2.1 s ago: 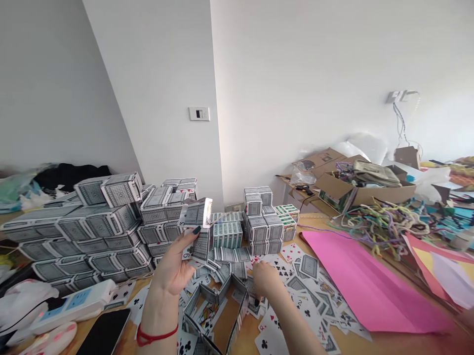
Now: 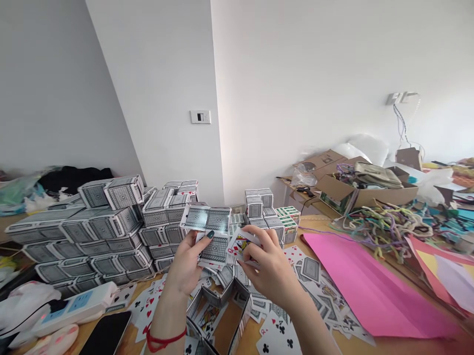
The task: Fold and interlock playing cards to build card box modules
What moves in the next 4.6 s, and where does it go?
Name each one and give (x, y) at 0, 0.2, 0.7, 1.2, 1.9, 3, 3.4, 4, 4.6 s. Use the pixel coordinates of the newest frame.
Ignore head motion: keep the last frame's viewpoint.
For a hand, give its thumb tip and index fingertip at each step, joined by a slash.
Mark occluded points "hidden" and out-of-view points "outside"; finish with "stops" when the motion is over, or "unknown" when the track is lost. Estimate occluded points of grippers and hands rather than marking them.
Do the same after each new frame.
L-shaped lid of interlocked playing cards: (208, 229) (208, 228) (206, 227) (210, 228) (203, 225) (206, 227) (214, 228) (220, 230) (223, 230)
red queen playing card: (241, 245) (239, 244) (232, 247) (234, 250) (243, 247) (240, 255) (240, 254) (244, 255) (245, 246)
left hand: (213, 234)/(209, 227) (212, 234)/(209, 227) (213, 231)/(211, 225) (215, 232)/(213, 226) (208, 228)/(208, 231) (209, 230)/(208, 234) (216, 231)/(216, 235) (220, 233)/(221, 243) (230, 241)/(232, 235)
right hand: (249, 259)/(247, 266) (249, 258)/(247, 265) (244, 263)/(238, 270) (245, 272)/(237, 276) (250, 251)/(252, 262) (247, 252)/(248, 263) (239, 253)/(241, 264) (238, 253)/(243, 268) (248, 242)/(252, 258)

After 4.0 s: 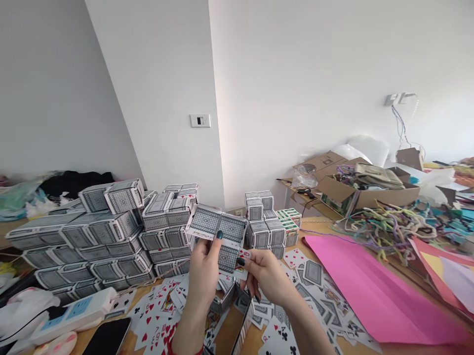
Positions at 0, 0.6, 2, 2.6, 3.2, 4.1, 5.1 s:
red queen playing card: (242, 259) (249, 250) (250, 245) (237, 243) (241, 252) hidden hidden
left hand: (220, 236)/(221, 247) (230, 245)/(232, 239) (231, 245)/(233, 239) (235, 240)/(233, 239) (238, 238)/(236, 250) (237, 246)/(234, 245) (212, 245)/(208, 218)
right hand: (238, 256)/(243, 273) (248, 245)/(252, 262) (254, 247)/(253, 263) (236, 278)/(235, 242) (242, 251)/(250, 271) (240, 258)/(242, 274) (245, 242)/(241, 257)

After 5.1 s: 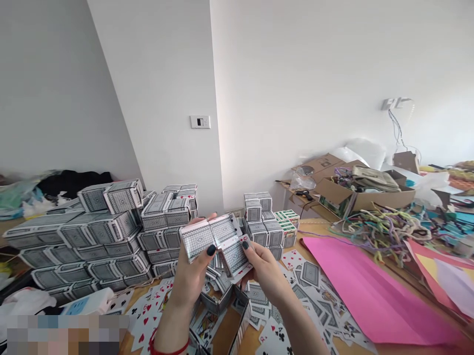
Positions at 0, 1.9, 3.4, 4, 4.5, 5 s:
L-shaped lid of interlocked playing cards: (218, 243) (255, 242) (262, 238) (238, 250) (222, 257) (225, 249)
open L-shaped box frame of playing cards: (220, 318) (220, 318) (221, 300) (227, 313) stops
left hand: (211, 245)/(207, 219) outside/(167, 347) (222, 289)/(221, 266) (207, 236)/(216, 236) (200, 234)/(209, 228) (215, 242)/(212, 232)
right hand: (243, 243)/(239, 258) (266, 231)/(257, 232) (273, 230)/(265, 229) (241, 272)/(247, 228) (237, 269)/(240, 233) unknown

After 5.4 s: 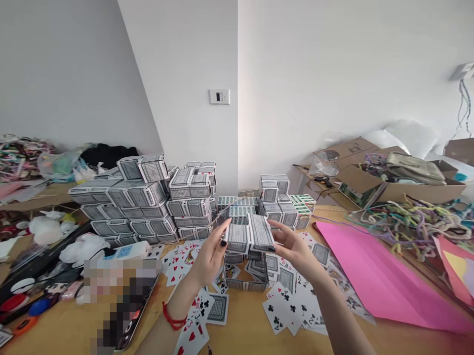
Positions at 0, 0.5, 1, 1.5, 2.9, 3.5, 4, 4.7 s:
L-shaped lid of interlocked playing cards: (249, 234) (247, 255) (249, 258) (249, 258) (250, 260) (248, 262) stops
open L-shaped box frame of playing cards: (246, 269) (246, 269) (246, 269) (246, 269) (246, 269) (246, 269) (246, 269) (243, 287)
left hand: (227, 239)/(231, 219) (223, 269)/(231, 252) (227, 271)/(237, 258) (227, 271)/(237, 258) (225, 274)/(235, 260) (224, 273)/(235, 260) (224, 273)/(235, 259) (232, 285)/(231, 251)
right hand: (272, 245)/(266, 221) (267, 270)/(266, 252) (268, 276)/(270, 254) (267, 276)/(271, 253) (266, 277)/(269, 257) (263, 278)/(267, 261) (262, 281)/(267, 264) (262, 292)/(264, 264)

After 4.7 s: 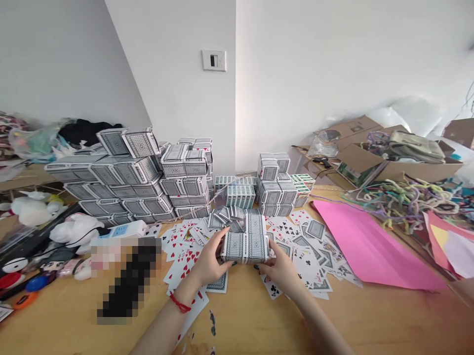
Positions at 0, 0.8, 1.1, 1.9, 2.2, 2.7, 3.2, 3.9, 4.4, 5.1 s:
L-shaped lid of interlocked playing cards: (247, 241) (251, 244) (251, 244) (253, 237) stops
open L-shaped box frame of playing cards: (244, 261) (242, 265) (243, 266) (244, 254) (244, 253) (246, 248) (245, 250) stops
left hand: (230, 260)/(229, 229) (246, 274)/(247, 254) (251, 279)/(249, 256) (254, 264)/(249, 242) (253, 259)/(249, 240) (258, 255)/(251, 238) (255, 255)/(249, 240) (255, 254)/(251, 238) (255, 255)/(249, 240) (251, 261)/(247, 243)
right hand: (260, 265)/(262, 240) (272, 246)/(270, 231) (268, 272)/(265, 236) (255, 265)/(274, 231) (256, 263)/(274, 237) (257, 262)/(271, 239) (257, 261)/(269, 238) (256, 262)/(271, 239) (255, 262)/(270, 238) (257, 265)/(268, 235)

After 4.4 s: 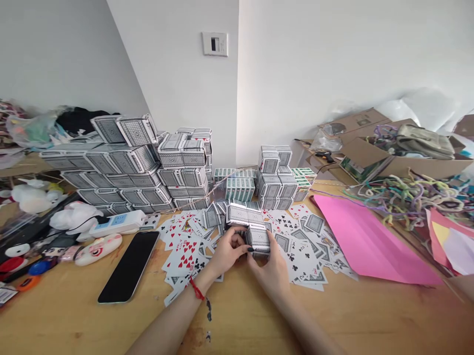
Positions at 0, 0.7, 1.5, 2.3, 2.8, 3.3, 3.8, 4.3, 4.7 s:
left hand: (252, 246)/(246, 232) (248, 252)/(245, 235) (236, 247)/(239, 240) (246, 245)/(243, 235) (250, 254)/(244, 232) (250, 253)/(244, 231) (248, 250)/(243, 233) stops
right hand: (252, 253)/(268, 231) (253, 257)/(266, 228) (261, 253)/(250, 238) (260, 253)/(251, 239) (260, 250)/(254, 236) (258, 249)/(253, 235) (258, 255)/(258, 231) (248, 255)/(267, 230) (248, 256)/(265, 231)

